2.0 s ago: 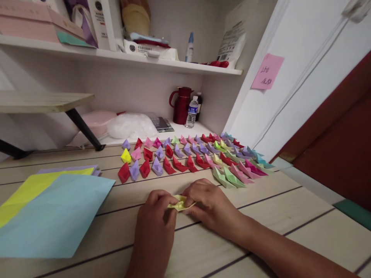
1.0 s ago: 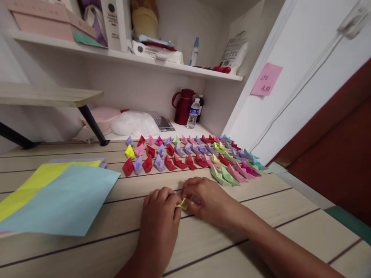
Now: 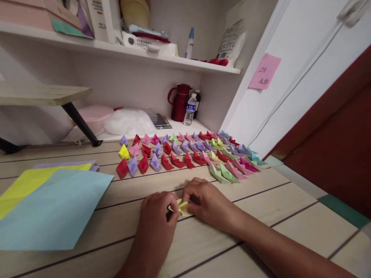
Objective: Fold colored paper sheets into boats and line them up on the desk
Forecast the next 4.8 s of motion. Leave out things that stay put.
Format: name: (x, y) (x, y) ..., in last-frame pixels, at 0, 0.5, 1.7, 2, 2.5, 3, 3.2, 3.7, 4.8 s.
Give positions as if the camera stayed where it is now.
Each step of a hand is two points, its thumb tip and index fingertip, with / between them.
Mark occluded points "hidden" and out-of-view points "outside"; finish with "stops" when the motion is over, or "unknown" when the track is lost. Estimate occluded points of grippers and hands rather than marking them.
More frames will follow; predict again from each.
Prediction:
pale yellow paper boat: (181, 207) (187, 208) (184, 195) (179, 199) (182, 203) (176, 188) (178, 189) (177, 190) (176, 191)
left hand: (170, 212)/(175, 214) (177, 213)/(183, 214) (177, 197)/(175, 205) (173, 190)/(168, 187) (185, 205)/(182, 202) (177, 189)/(174, 196) (181, 190)/(179, 198) (181, 190)/(180, 206) (180, 191)/(181, 205)
right hand: (188, 206)/(185, 205) (190, 206)/(188, 204) (181, 193)/(185, 196) (180, 191)/(185, 197) (185, 195)/(185, 203) (193, 174)/(182, 196) (192, 182)/(184, 203) (185, 182)/(180, 205) (176, 200)/(177, 214)

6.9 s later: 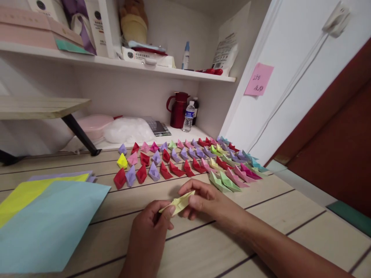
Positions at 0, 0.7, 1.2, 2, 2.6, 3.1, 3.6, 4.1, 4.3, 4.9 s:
pale yellow paper boat: (180, 204) (179, 204) (172, 207) (173, 212) (172, 209) (172, 207) (173, 211) stops
left hand: (175, 204)/(174, 207) (173, 212)/(176, 210) (167, 213)/(170, 208) (167, 218)/(171, 218) (168, 215)/(168, 221) (171, 210)/(168, 219) (170, 218)/(172, 218) (171, 212)/(171, 219) (170, 210)/(170, 218) (170, 207)/(164, 194)
right hand: (190, 194)/(183, 199) (182, 200)/(186, 205) (185, 214)/(182, 199) (180, 216)/(176, 214) (177, 210)/(178, 211) (179, 208)/(181, 210) (179, 214)/(176, 215) (178, 211)/(176, 213) (178, 209)/(179, 208) (178, 208)/(173, 194)

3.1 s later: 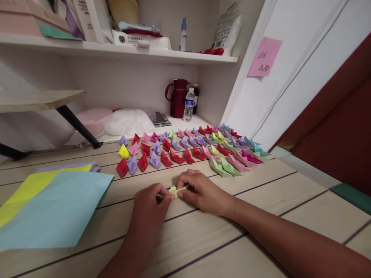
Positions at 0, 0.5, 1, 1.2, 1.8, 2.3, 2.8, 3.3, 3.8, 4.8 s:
left hand: (172, 194)/(169, 203) (171, 201)/(173, 202) (172, 196)/(172, 202) (171, 195)/(171, 201) (171, 192)/(165, 180) (170, 185)/(162, 177) (177, 192)/(175, 193) (180, 197)/(175, 201) (180, 193)/(178, 199) (180, 190)/(174, 200)
right hand: (179, 193)/(181, 194) (180, 198)/(177, 198) (179, 195)/(177, 197) (179, 194)/(179, 192) (179, 193)/(174, 180) (175, 193)/(183, 195) (179, 184)/(186, 189) (180, 188)/(183, 195) (178, 185)/(181, 192) (178, 189)/(182, 192)

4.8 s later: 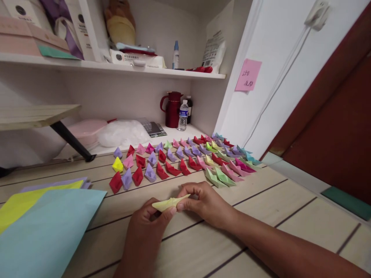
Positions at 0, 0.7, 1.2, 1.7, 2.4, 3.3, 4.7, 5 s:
pale yellow paper boat: (170, 204) (174, 200) (177, 208) (180, 213) (178, 213) (177, 214) (176, 212) (179, 207)
left hand: (176, 206)/(170, 217) (168, 201)/(174, 221) (167, 222)/(169, 216) (170, 221)/(174, 221) (169, 223)/(173, 215) (169, 220)/(171, 224) (153, 231)/(169, 216) (154, 239)/(178, 221)
right hand: (174, 205)/(178, 207) (180, 200)/(185, 203) (184, 208)/(182, 204) (181, 220)/(182, 211) (181, 221)/(178, 210) (180, 214)/(180, 212) (176, 214)/(180, 210) (175, 214)/(179, 210)

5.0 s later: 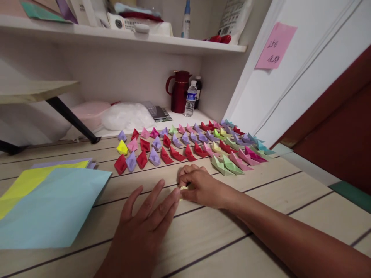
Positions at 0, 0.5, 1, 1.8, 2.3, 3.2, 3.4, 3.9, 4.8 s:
pale yellow paper boat: (182, 191) (180, 192) (181, 188) (177, 194) (179, 181) (175, 187) (178, 188) (179, 188) (181, 191)
left hand: (157, 218)/(181, 204) (162, 222)/(179, 207) (162, 221)/(179, 199) (151, 212)/(167, 192) (161, 185)/(158, 174) (166, 198)/(171, 189) (167, 198)/(171, 190) (166, 198)/(170, 195) (165, 200)/(173, 205)
right hand: (178, 197)/(182, 193) (181, 194)/(182, 186) (181, 193)/(182, 189) (181, 197)/(184, 191) (181, 185)/(184, 183) (187, 191)/(182, 179) (190, 187)/(189, 182) (189, 188)/(190, 189) (186, 191)/(183, 186)

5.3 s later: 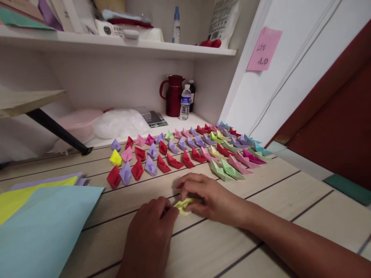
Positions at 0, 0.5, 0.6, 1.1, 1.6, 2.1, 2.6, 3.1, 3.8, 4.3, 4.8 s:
left hand: (167, 216)/(174, 218) (167, 215)/(175, 218) (168, 215)/(174, 219) (167, 210)/(172, 213) (166, 209)/(171, 212) (166, 212)/(171, 217) (169, 214)/(174, 218) (168, 213)/(174, 217) (169, 212)/(175, 219) (166, 220)/(177, 222) (168, 224)/(179, 220)
right hand: (187, 209)/(183, 205) (184, 208)/(182, 207) (182, 206)/(181, 207) (181, 203)/(181, 206) (183, 206)/(180, 203) (181, 207)/(179, 203) (184, 204)/(185, 204) (182, 206)/(186, 205) (191, 186)/(189, 188) (189, 190)/(188, 193) (194, 187)/(186, 185)

